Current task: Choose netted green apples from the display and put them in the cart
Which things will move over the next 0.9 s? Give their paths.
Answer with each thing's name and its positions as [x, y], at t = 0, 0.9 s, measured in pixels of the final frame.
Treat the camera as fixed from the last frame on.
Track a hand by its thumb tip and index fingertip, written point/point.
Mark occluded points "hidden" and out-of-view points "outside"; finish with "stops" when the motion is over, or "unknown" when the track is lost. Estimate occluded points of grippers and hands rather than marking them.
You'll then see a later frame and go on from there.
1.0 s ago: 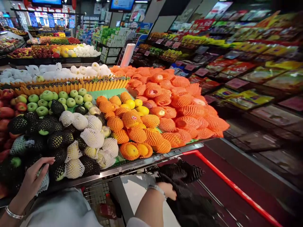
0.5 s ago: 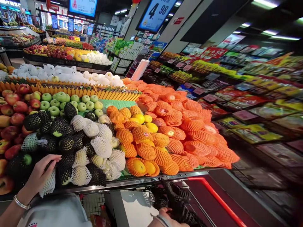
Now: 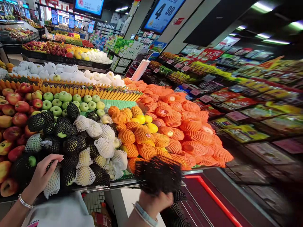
black foam net sleeve: [159, 175] [54, 161]
left hand: [57, 160]/[62, 157] [47, 156]/[42, 155]
right hand: [150, 176]/[145, 162] [77, 168]/[75, 162]

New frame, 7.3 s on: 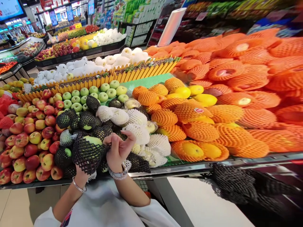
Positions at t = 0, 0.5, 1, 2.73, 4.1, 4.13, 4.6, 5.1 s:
black foam net sleeve: [89, 154] [89, 150] [100, 140] [105, 136] [117, 123] [117, 122] [117, 129] [117, 129]
green apple: hidden [91, 147] [104, 140] [106, 135] [117, 123] [117, 122] [117, 129] [117, 129]
black foam net sleeve: hidden hidden hidden hidden [131, 150] [131, 149] [106, 149] [112, 157]
right hand: [115, 135]/[119, 133] [108, 140]/[103, 136] [119, 135]/[112, 134] [115, 136]/[105, 132] [137, 146]/[136, 141] [136, 146]/[136, 140] [113, 147]/[110, 138] [115, 146]/[109, 141]

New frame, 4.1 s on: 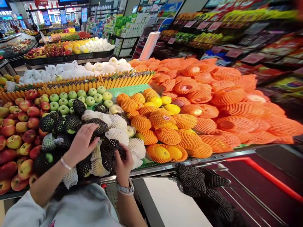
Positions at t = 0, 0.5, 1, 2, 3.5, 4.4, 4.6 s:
black foam net sleeve: [99, 126] [100, 132] stops
green apple: [99, 126] [100, 132] stops
black foam net sleeve: [111, 152] [88, 152] [92, 160] [46, 156] [66, 145] [66, 157] [64, 157]
green apple: hidden hidden hidden hidden [71, 123] [76, 154] [74, 152]
left hand: [98, 137]/[100, 127] [85, 149]/[84, 150] unknown
right hand: [115, 149]/[115, 144] [95, 150]/[92, 141] [96, 149]/[91, 145] [64, 110]/[58, 110] [70, 129]/[75, 116] [75, 172]/[68, 135] [75, 166]/[70, 134]

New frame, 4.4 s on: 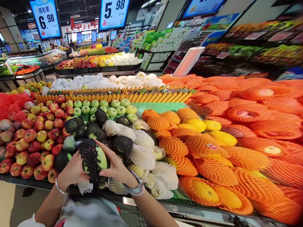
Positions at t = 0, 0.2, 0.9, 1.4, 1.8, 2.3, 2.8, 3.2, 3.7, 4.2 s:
black foam net sleeve: [89, 159] [87, 158] [74, 152] [77, 155] [74, 155] [87, 154] [95, 152] [99, 157] [90, 166] [84, 166]
green apple: [98, 158] [96, 157] [80, 147] [82, 149] [79, 150] [91, 154] [98, 152] [102, 154] [91, 157] [87, 159]
left hand: [93, 171]/[94, 153] [90, 171]/[88, 152] [81, 155]/[70, 143] [73, 156]/[70, 146] [78, 158]/[69, 151] [91, 165]/[87, 161] [95, 167]/[93, 164] [77, 160]/[74, 140] [91, 167]/[81, 145] [86, 167]/[77, 144]
right hand: [99, 174]/[94, 139] [100, 169]/[95, 138] [88, 158]/[89, 160] [84, 160]/[89, 159] [83, 156]/[85, 156] [100, 144]/[101, 146] [103, 144]/[96, 145] [111, 146]/[101, 143] [103, 147]/[93, 141] [93, 149]/[87, 146]

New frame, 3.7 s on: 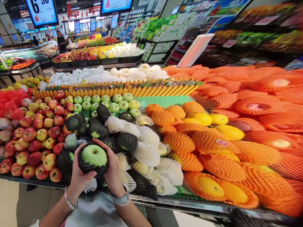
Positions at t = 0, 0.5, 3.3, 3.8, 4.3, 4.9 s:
black foam net sleeve: [93, 165] [86, 166] hidden [74, 150] stops
green apple: [94, 156] [89, 159] hidden [75, 144] stops
black foam net sleeve: hidden hidden outside outside [289, 211] [117, 171]
right hand: [108, 148]/[96, 141] [96, 150]/[90, 146] outside outside outside [135, 177]/[129, 178]

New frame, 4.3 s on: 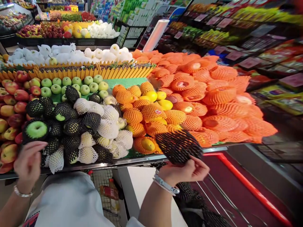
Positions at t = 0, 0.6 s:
black foam net sleeve: [179, 146] [75, 146]
left hand: [39, 151]/[42, 146] [61, 143]/[60, 139]
right hand: [187, 161]/[188, 161] [90, 147]/[85, 149]

